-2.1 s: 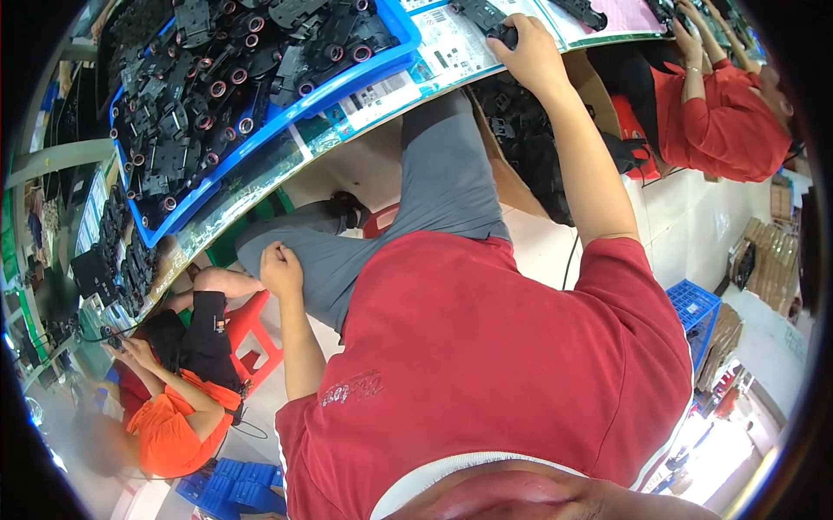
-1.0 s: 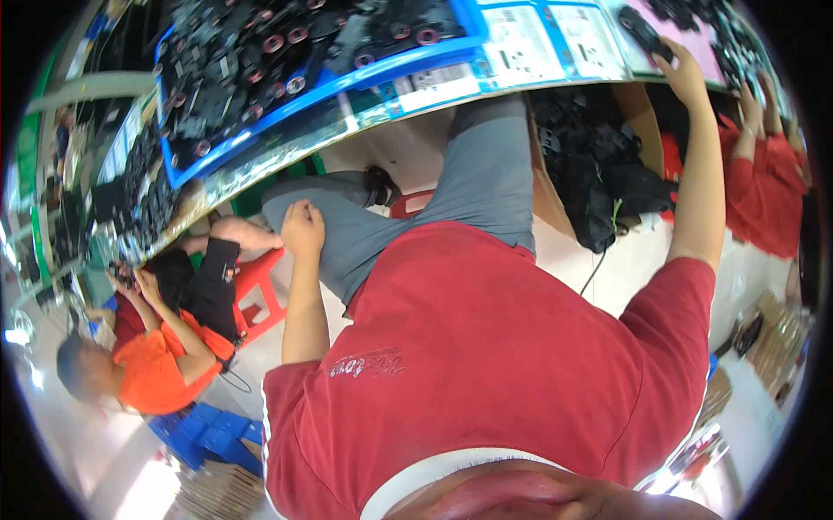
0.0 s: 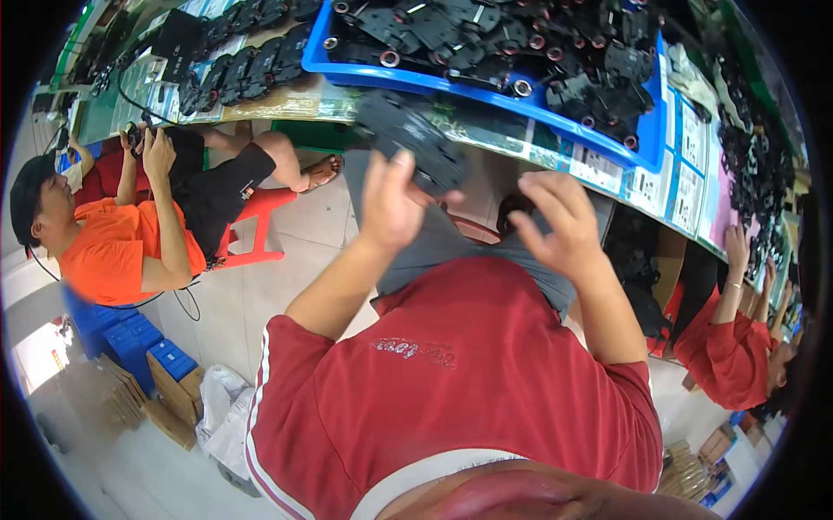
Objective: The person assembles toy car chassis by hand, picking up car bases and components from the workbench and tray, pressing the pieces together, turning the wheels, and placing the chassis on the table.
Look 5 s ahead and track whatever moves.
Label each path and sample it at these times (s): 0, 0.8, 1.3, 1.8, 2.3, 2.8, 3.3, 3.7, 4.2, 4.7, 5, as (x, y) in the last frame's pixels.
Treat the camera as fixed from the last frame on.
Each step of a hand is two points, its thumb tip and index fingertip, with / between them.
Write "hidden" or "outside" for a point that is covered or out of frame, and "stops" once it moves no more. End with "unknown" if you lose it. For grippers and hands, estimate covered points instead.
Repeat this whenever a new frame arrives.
black toy car base with wheels: (410, 140) outside outside hidden hidden hidden hidden hidden hidden hidden hidden
left hand: (405, 150)/(420, 125) outside/(220, 1) outside/(222, 2) (271, 64)/(273, 55) (387, 182)/(388, 177) (389, 178)/(389, 175) (403, 176)/(399, 171) (415, 168)/(411, 165) (404, 170)/(404, 164) (396, 164)/(396, 164) (395, 166)/(394, 167)
right hand: (522, 210)/(528, 181) (545, 164)/(545, 151) (551, 166)/(550, 149) (547, 160)/(547, 147) (538, 143)/(538, 138) (537, 195)/(537, 188) (563, 205)/(570, 197) (573, 190)/(576, 184) (563, 184)/(573, 169) (555, 175)/(564, 159) (568, 227)/(568, 219)

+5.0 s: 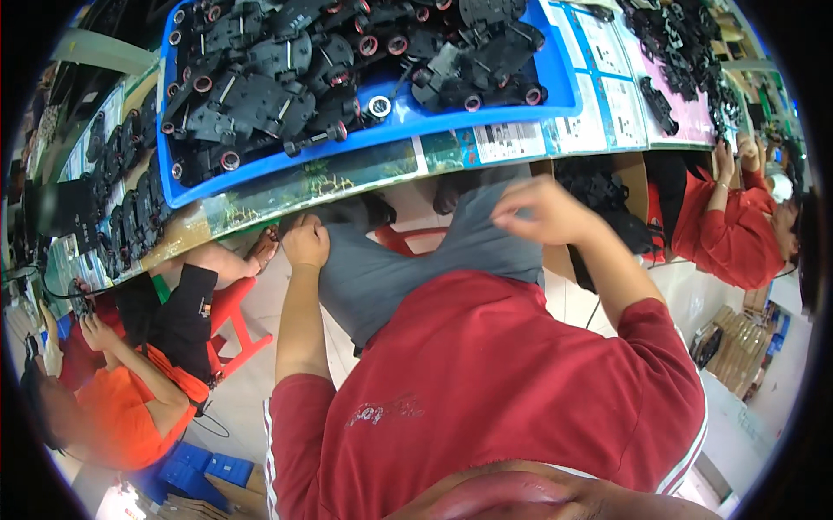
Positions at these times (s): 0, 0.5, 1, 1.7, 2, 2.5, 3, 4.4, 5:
black toy car base with wheels: (489, 10) (529, 21) (590, 85) (589, 80) (658, 102) (656, 99) (483, 184) (119, 97) hidden
left hand: (319, 223)/(319, 224) (322, 218)/(320, 219) (317, 218)/(318, 217) (314, 224)/(314, 224) (316, 221)/(314, 221) (323, 217)/(321, 215) (483, 232)/(456, 183) (116, 106)/(116, 122) (262, 252)/(263, 247)
right hand: (510, 214)/(506, 205) (569, 51)/(563, 31) (604, 101)/(618, 91) (604, 103)/(614, 84) (666, 120)/(675, 103) (655, 116)/(666, 103) (509, 224)/(521, 177) (482, 144)/(477, 128) (469, 150)/(477, 156)

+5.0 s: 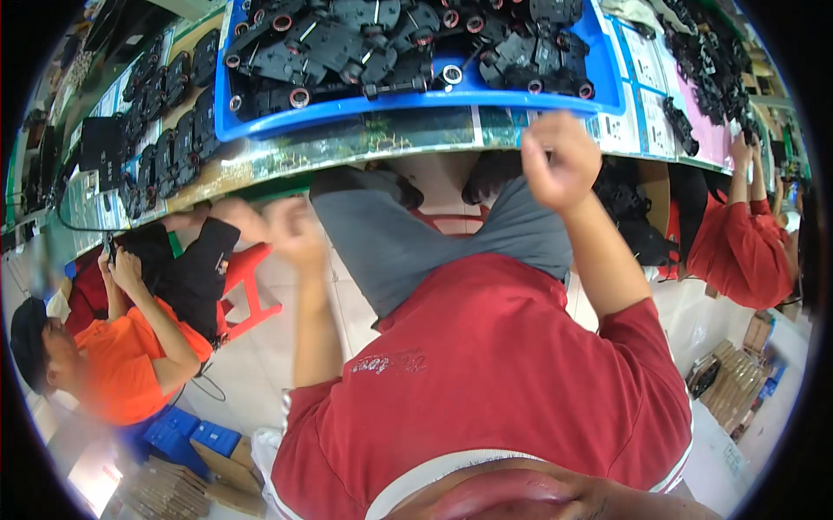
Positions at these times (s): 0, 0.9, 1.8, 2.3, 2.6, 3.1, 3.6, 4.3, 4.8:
black toy car base with wheels: hidden (669, 81) (630, 105) (693, 135) (682, 129) (678, 119) (569, 191) (203, 183) (144, 77)
black plastic car component: (679, 126) (679, 126) (679, 126) (691, 136) (679, 129) (675, 119) (573, 183) hidden hidden
left hand: (300, 208)/(301, 203) (379, 213)/(378, 207) (372, 218)/(372, 211) (381, 209)/(379, 202) (380, 210)/(378, 203) (381, 208)/(379, 203) (501, 218)/(502, 206) (245, 190)/(216, 174) (161, 72)/(154, 77)
right hand: (526, 128)/(534, 134) (661, 70)/(660, 58) (637, 121)/(632, 91) (689, 141)/(700, 123) (678, 133)/(685, 119) (674, 129)/(684, 111) (569, 210)/(583, 173) (487, 124)/(502, 131) (495, 126)/(505, 132)

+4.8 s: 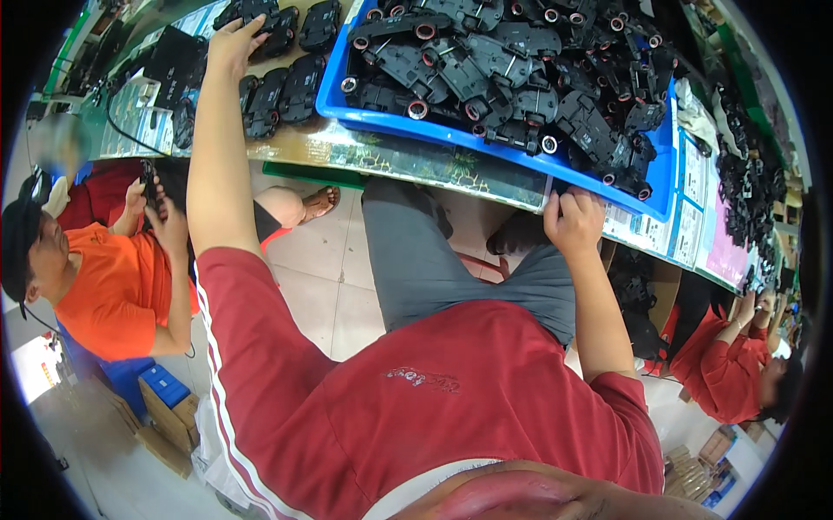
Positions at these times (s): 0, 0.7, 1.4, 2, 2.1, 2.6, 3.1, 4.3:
black toy car base with wheels: (241, 13) (224, 19) hidden hidden hidden hidden hidden hidden
black plastic car component: hidden (279, 35) (262, 205) (432, 245) (446, 254) (445, 267) hidden hidden
black toy car base with wheels: hidden hidden hidden (590, 131) (587, 122) (621, 189) (480, 263) (484, 262)
left hand: (262, 17)/(251, 18) outside (280, 206)/(249, 172) (459, 257)/(443, 231) (466, 247)/(459, 235) (420, 262)/(454, 229) (455, 263)/(477, 227) (471, 266)/(478, 226)
right hand: (557, 194)/(564, 202) (559, 202)/(564, 206) (557, 188)/(564, 197) (590, 148)/(609, 111) (584, 141)/(598, 109) (596, 201)/(616, 173) (476, 301)/(510, 253) (486, 297)/(503, 266)

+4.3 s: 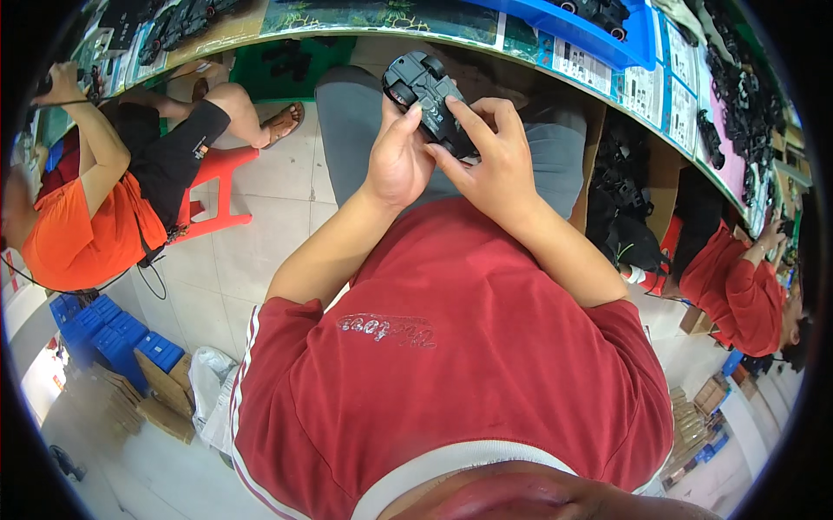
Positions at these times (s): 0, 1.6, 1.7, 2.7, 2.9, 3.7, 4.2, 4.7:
black toy car base with wheels: (431, 103) (465, 125) (467, 123) (429, 109) (422, 105) (164, 91) (138, 55) (134, 53)
left hand: (413, 103)/(420, 67) (432, 106)/(466, 97) (437, 105)/(466, 94) (428, 111)/(421, 75) (419, 107)/(414, 71) (167, 90)/(161, 87) (127, 64)/(129, 74) (177, 79)/(180, 84)
right hand: (441, 149)/(454, 103) (468, 165)/(495, 106) (464, 171)/(493, 110) (468, 163)/(487, 149) (455, 151)/(463, 116) (551, 46)/(554, 48) (556, 55)/(558, 56) (545, 55)/(548, 55)

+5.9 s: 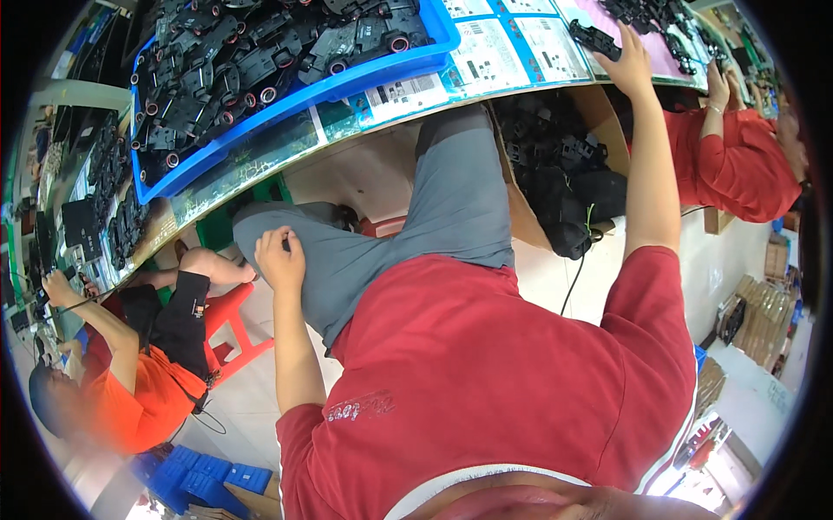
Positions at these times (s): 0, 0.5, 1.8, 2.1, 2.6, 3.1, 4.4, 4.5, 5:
black toy car base with wheels: (594, 38) (461, 135) (322, 221) (310, 237) (293, 247) (295, 248) (311, 242) (310, 241) (255, 250)
left hand: (291, 235)/(289, 229) (404, 205)/(398, 175) (331, 242)/(341, 191) (331, 235)/(325, 206) (311, 248)/(303, 216) (308, 267)/(313, 215) (333, 256)/(327, 210) (336, 244)/(325, 209) (250, 248)/(254, 229)
right hand: (601, 46)/(620, 19) (480, 166)/(491, 115) (362, 243)/(336, 195) (347, 259)/(318, 214) (335, 261)/(304, 224) (341, 258)/(310, 223) (360, 254)/(329, 224) (358, 254)/(328, 223) (368, 153)/(366, 138)

